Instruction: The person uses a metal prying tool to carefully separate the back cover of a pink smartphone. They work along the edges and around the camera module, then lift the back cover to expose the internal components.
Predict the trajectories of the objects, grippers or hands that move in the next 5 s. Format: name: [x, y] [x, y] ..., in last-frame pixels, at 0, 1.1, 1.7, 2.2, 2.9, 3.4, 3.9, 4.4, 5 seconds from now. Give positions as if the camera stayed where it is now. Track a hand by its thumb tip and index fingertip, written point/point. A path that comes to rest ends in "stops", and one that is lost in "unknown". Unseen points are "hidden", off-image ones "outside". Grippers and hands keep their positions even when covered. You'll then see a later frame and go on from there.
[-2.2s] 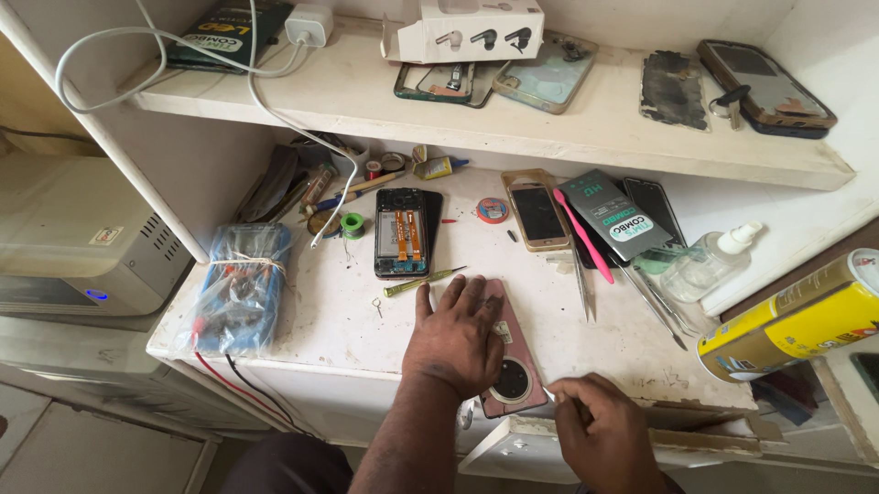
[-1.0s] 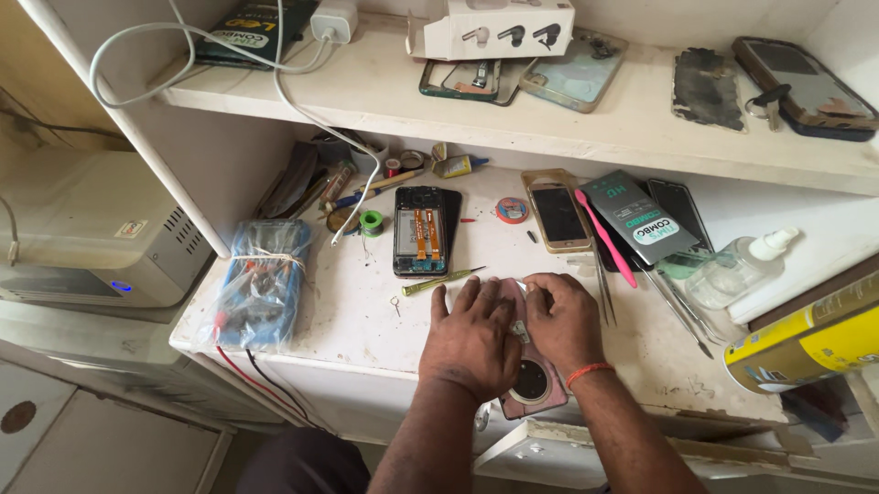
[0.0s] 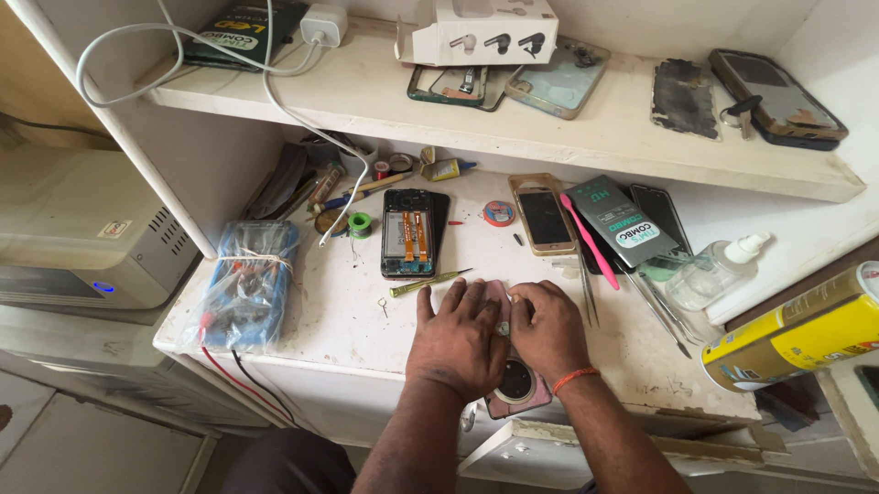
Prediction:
small metal prying blade: [510, 294] [524, 329] [538, 362] [548, 384] [523, 287] [510, 284] [503, 276] stops
right hand: [518, 299]/[513, 294] [530, 331]/[524, 323] [544, 364]/[540, 355] [557, 387]/[553, 378] [535, 287]/[532, 280] [520, 276]/[514, 270] [512, 274]/[499, 269] stops

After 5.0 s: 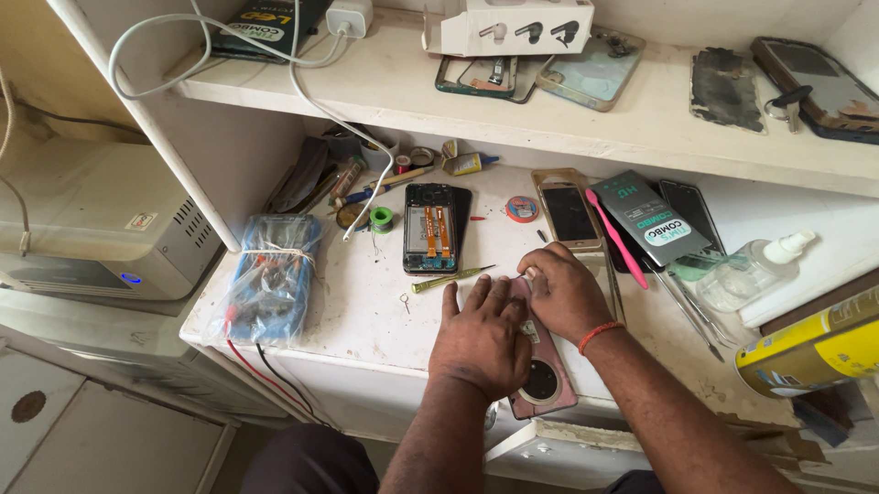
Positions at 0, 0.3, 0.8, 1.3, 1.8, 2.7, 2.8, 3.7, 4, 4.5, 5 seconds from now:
small metal prying blade: [529, 274] [529, 277] [532, 281] [539, 281] [537, 277] [535, 284] [537, 282] [536, 283] [535, 283] [537, 288] [544, 306]
right hand: [539, 276]/[523, 271] [537, 277]/[523, 272] [540, 277]/[527, 273] [548, 276]/[537, 275] [546, 275]/[538, 273] [544, 283]/[537, 281] [545, 280]/[539, 278] [546, 284]/[537, 280] [546, 282]/[539, 279] [542, 287]/[537, 285] [551, 305]/[544, 301]

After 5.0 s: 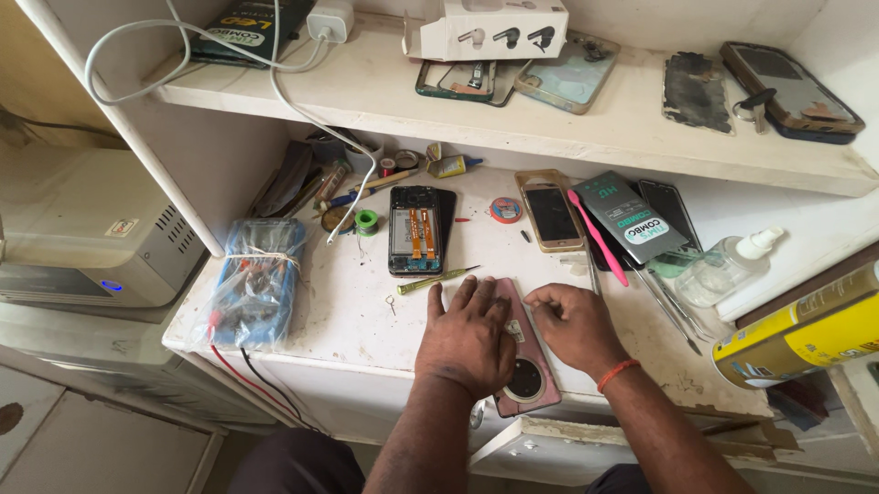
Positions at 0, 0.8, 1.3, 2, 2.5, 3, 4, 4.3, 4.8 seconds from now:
pink smartphone: [516, 349] [518, 350] [517, 350] [506, 330] [491, 321] stops
small metal prying blade: [529, 306] [548, 355] [566, 401] [559, 396] [586, 303] [567, 311] [559, 313] stops
left hand: [503, 337]/[501, 299] [502, 338]/[500, 300] [502, 338]/[499, 299] [514, 347]/[500, 304] [520, 357]/[527, 319] [527, 359]/[539, 325] stops
right hand: [536, 306]/[529, 302] [560, 357]/[551, 350] [582, 404]/[573, 395] [561, 386]/[552, 378] [593, 309]/[588, 305] [573, 309]/[574, 303] [564, 310]/[565, 304] stops

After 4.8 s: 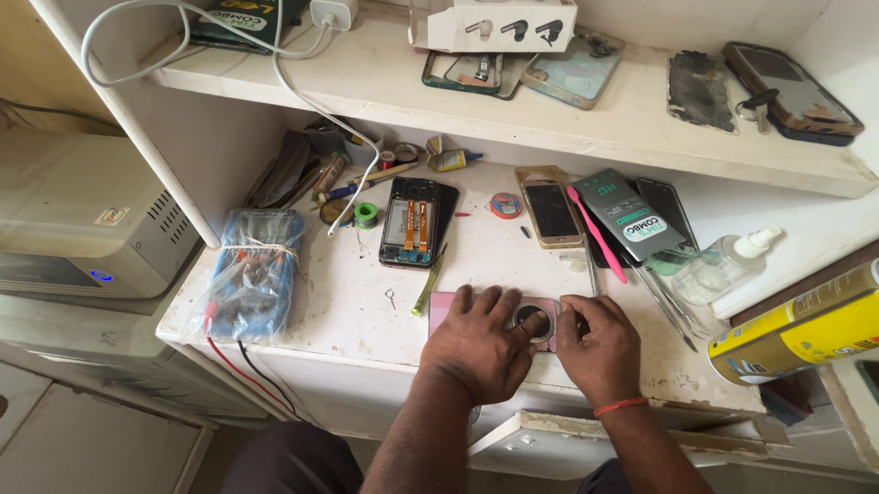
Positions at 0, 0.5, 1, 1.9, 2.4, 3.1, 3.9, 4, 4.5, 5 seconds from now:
small metal prying blade: [559, 307] [558, 308] [558, 311] [570, 353] [564, 342] [566, 347] [580, 337] [575, 336] [558, 338] [571, 354]
left hand: [529, 350]/[538, 316] [529, 351]/[538, 317] [530, 351]/[539, 317] [531, 349]/[538, 313] [531, 350]/[538, 316] [529, 353]/[538, 319] [528, 350]/[537, 315] [529, 350]/[536, 315] [526, 346]/[527, 301] [509, 340]/[507, 279]
right hand: [565, 308]/[564, 300] [564, 309]/[564, 301] [561, 311]/[561, 308] [572, 359]/[570, 350] [570, 343]/[571, 335] [570, 352]/[572, 348] [580, 341]/[584, 327] [577, 336]/[580, 322] [554, 346]/[562, 332] [553, 345]/[560, 325]

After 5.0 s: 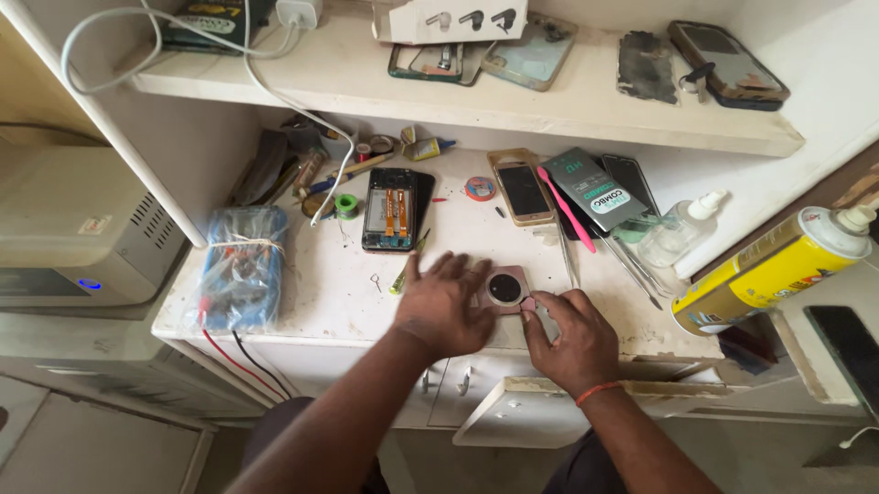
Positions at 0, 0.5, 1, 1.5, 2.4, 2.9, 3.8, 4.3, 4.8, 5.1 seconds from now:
pink smartphone: [474, 291] [467, 294] [484, 299] [502, 296] [500, 279] [502, 299] [508, 298] stops
yellow-green screwdriver: [407, 268] [419, 245] [404, 261] stops
left hand: [487, 312]/[482, 258] [449, 323]/[453, 259] [460, 304]/[462, 273] [515, 364]/[521, 317] [558, 307]/[519, 241] [424, 158]/[406, 156] [475, 285]/[488, 276] stops
right hand: [527, 314]/[532, 295] [525, 311]/[527, 298] [524, 301]/[535, 302] [517, 285]/[528, 306] [549, 255]/[491, 252] [537, 262]/[476, 277] [541, 279]/[490, 284] stops

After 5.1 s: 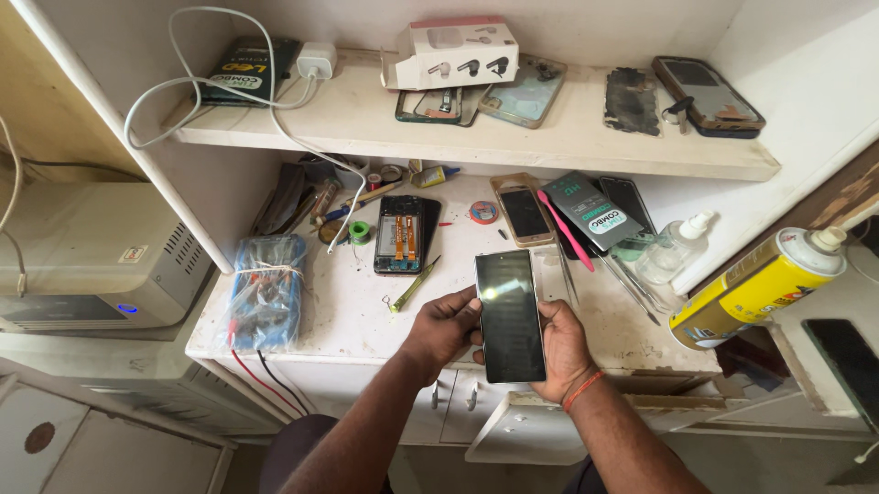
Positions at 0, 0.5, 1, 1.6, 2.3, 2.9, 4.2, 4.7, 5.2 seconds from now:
pink smartphone: [510, 316] [509, 316] [478, 292] [495, 318] [497, 322] [497, 323] [498, 330] [504, 332] [506, 329]
left hand: [481, 303]/[493, 292] [482, 303]/[491, 291] [464, 288]/[479, 292] [446, 310]/[437, 309] [444, 329]/[439, 314] [446, 330]/[438, 318] [463, 337]/[437, 321] [469, 338]/[443, 320] [471, 339]/[444, 319]
right hand: [541, 297]/[493, 306] [540, 299]/[494, 308] [486, 320]/[488, 282] [490, 350]/[497, 288] [480, 351]/[480, 295] [472, 347]/[466, 295] [476, 296]/[482, 292] [501, 287]/[494, 294] [505, 292]/[507, 301]

